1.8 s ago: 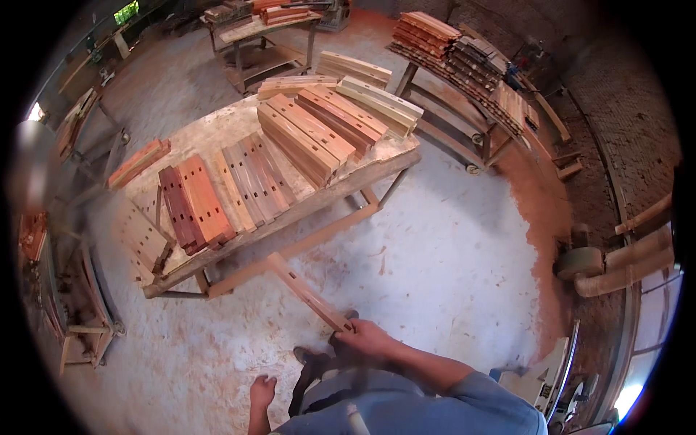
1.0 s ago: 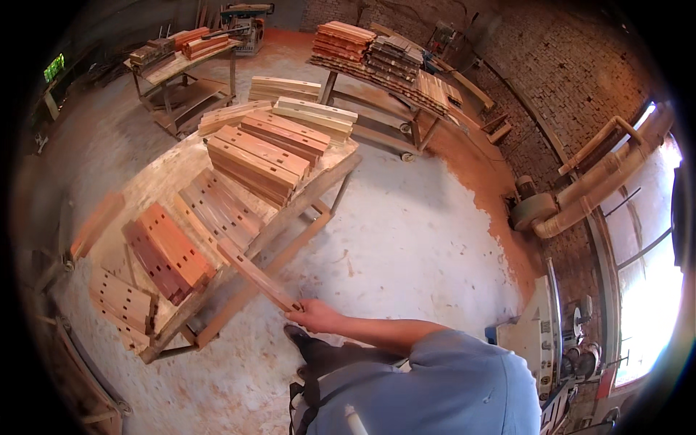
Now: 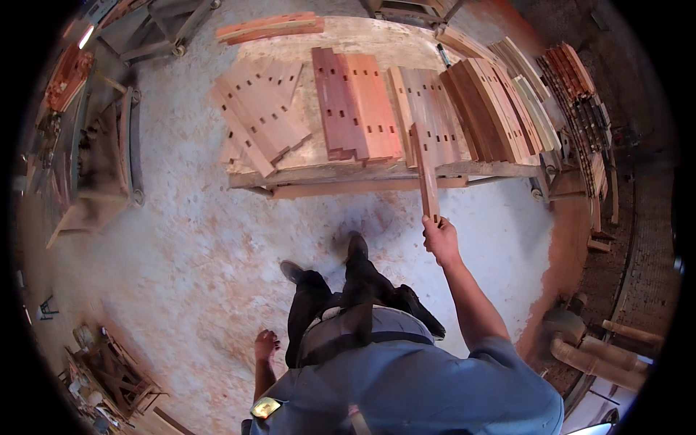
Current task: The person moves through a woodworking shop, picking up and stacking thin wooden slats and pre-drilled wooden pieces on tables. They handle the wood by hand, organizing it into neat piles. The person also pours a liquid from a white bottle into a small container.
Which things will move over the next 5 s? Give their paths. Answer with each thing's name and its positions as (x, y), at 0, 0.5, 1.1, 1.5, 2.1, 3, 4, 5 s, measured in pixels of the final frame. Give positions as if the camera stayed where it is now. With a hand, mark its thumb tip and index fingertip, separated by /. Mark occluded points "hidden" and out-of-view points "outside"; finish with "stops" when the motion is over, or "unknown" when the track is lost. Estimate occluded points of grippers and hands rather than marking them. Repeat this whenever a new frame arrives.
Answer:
light brown mortised wooden slat: (425, 174) (350, 169) (233, 148) (161, 181) (113, 207) (147, 176) (132, 190) (121, 169)
left hand: (272, 330)/(271, 328) (223, 325)/(223, 322) (197, 315)/(200, 317) (164, 260)/(166, 251) (123, 225)/(134, 215) (158, 204)/(165, 203) (149, 218)/(155, 216) (123, 192)/(136, 187)
right hand: (425, 217)/(427, 227) (358, 224)/(360, 232) (245, 185)/(241, 200) (186, 233)/(208, 229) (135, 246)/(154, 239) (166, 233)/(183, 228) (150, 242)/(170, 236) (216, 213)/(222, 203)

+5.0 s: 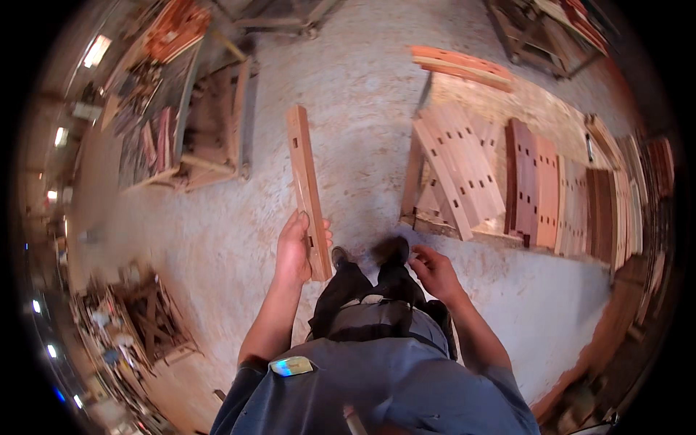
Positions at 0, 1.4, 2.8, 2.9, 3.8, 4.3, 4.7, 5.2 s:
light brown mortised wooden slat: (308, 190) (182, 219) (143, 163) stops
purple slat with pale side: (163, 141) (163, 141) (164, 134) (165, 134) (159, 128) (159, 122) (160, 126) (162, 129)
left hand: (300, 213)/(314, 208) (198, 237)/(199, 237) (150, 179)/(148, 177) (150, 179)/(148, 177) (177, 172)/(166, 160) (173, 176)/(164, 165) (177, 175)/(167, 169) (173, 175)/(173, 175)
right hand: (409, 262)/(412, 250) (250, 190)/(258, 184) (184, 167)/(193, 154) (186, 168)/(194, 154) (181, 161)/(189, 157) (186, 151)/(194, 138) (181, 160)/(191, 151) (179, 165)/(190, 161)

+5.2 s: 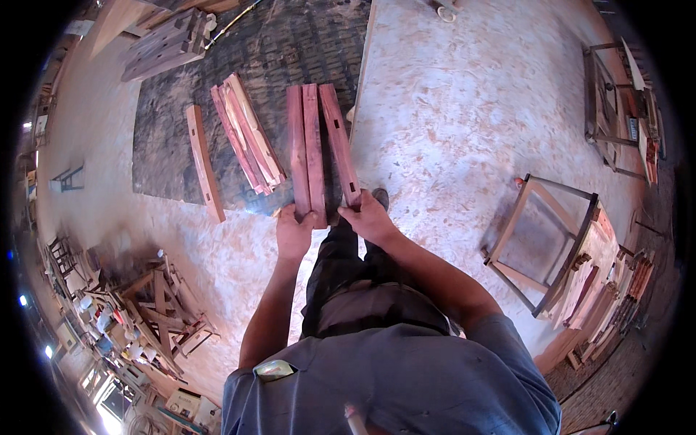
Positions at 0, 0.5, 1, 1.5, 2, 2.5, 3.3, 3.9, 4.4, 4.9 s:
light brown mortised wooden slat: (202, 164) (202, 164) (202, 164) (202, 164) (202, 164) (202, 164) (195, 148) (187, 164) stops
purple slat with pale side: (339, 146) (338, 146) (334, 147) (334, 145) (332, 143) (332, 141) (332, 150) (330, 129) (308, 136) (308, 136)
dark purple mortised slat: (297, 152) (292, 165) (280, 165) (282, 165) (244, 153) (181, 168) (189, 148) (179, 164) stops
reddish purple wooden slat: (314, 154) (314, 154) (314, 154) (314, 154) (314, 154) (314, 154) (321, 153) (319, 128) (303, 132) (303, 132)
cigarette: hidden hidden hidden hidden hidden hidden hidden hidden (315, 350) (187, 385)
left hand: (310, 213)/(303, 208) (293, 215)/(304, 210) (271, 206)/(296, 201) (278, 208)/(297, 211) (270, 215)/(271, 217) (203, 206)/(206, 208) (213, 188)/(188, 177) (289, 287)/(285, 294) (219, 312)/(220, 306) (127, 411)/(126, 416)
right hand: (342, 210)/(357, 202) (339, 210)/(355, 202) (335, 211)/(352, 193) (334, 211)/(347, 194) (336, 207)/(350, 187) (339, 204)/(350, 176) (320, 176)/(345, 130) (320, 137)/(329, 95) (260, 207)/(256, 188) (200, 255)/(198, 238)

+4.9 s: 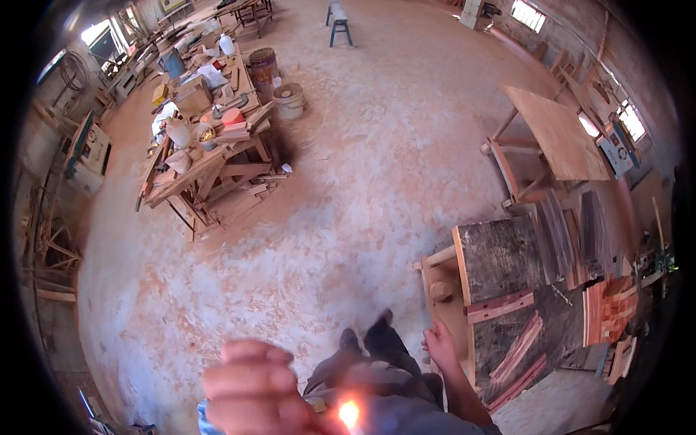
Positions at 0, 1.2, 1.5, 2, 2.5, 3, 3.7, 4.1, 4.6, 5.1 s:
white plastic cup: (276, 82) (276, 82) (276, 82) (276, 82) (276, 82) (276, 82) (283, 81) (287, 76) (299, 45) (293, 29)
cigarette: (350, 418) (312, 70) (315, 55) (296, 137) (297, 92) hidden hidden hidden (294, 27) outside
left hand: (326, 414)/(316, 429) (312, 67)/(310, 64) (313, 53)/(312, 50) (296, 119)/(297, 124) (294, 77)/(295, 80) (339, 70)/(342, 71) (376, 66)/(381, 69) (347, 70)/(348, 71) (279, 15)/(277, 13) outside
right hand: (425, 333)/(432, 321) (441, 182)/(439, 182) (438, 168)/(436, 169) (398, 70)/(399, 71) (346, 49)/(347, 51) (308, 61)/(310, 63) (293, 81)/(290, 84) (297, 78)/(296, 79) (310, 46)/(309, 46) (302, 29)/(301, 29)

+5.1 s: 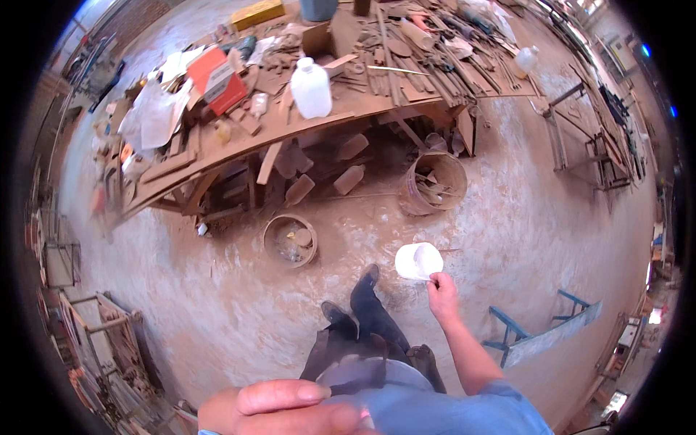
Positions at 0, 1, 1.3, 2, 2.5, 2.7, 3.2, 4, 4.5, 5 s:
white plastic cup: (419, 261) (269, 315) (296, 319) (311, 335) (309, 343) (311, 345) (311, 345) (311, 345) (315, 344) (312, 349)
cigarette: (365, 418) outside hidden hidden hidden hidden hidden hidden hidden hidden
left hand: outside (249, 325)/(256, 305) (273, 328)/(284, 310) (285, 316)/(288, 304) (277, 319)/(285, 309) (279, 321)/(287, 311) (282, 323)/(284, 320) (282, 329)/(278, 331) (292, 340)/(290, 341) (302, 359)/(300, 355)
right hand: (430, 283)/(432, 278) (312, 348)/(297, 312) (318, 329)/(312, 287) (334, 311)/(305, 307) (318, 335)/(308, 309) (320, 335)/(309, 311) (327, 330)/(307, 317) (319, 335)/(315, 311) (332, 323)/(314, 310) (324, 327)/(310, 313)

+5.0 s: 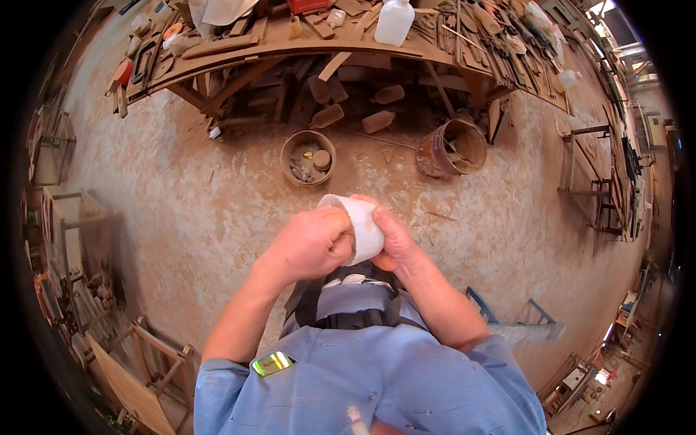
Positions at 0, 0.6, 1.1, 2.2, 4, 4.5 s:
white plastic cup: (357, 228) (350, 232) (348, 236) (405, 198) (378, 203) (350, 213)
left hand: (345, 237)/(343, 233) (348, 241)/(348, 226) (348, 249)/(350, 233) (276, 167)/(279, 166) (355, 221)/(352, 218) (327, 216)/(323, 217)
right hand: (375, 207)/(353, 198) (358, 213)/(349, 203) (357, 215)/(347, 208) (434, 181)/(401, 179) (396, 182)/(369, 189) (374, 189)/(346, 197)

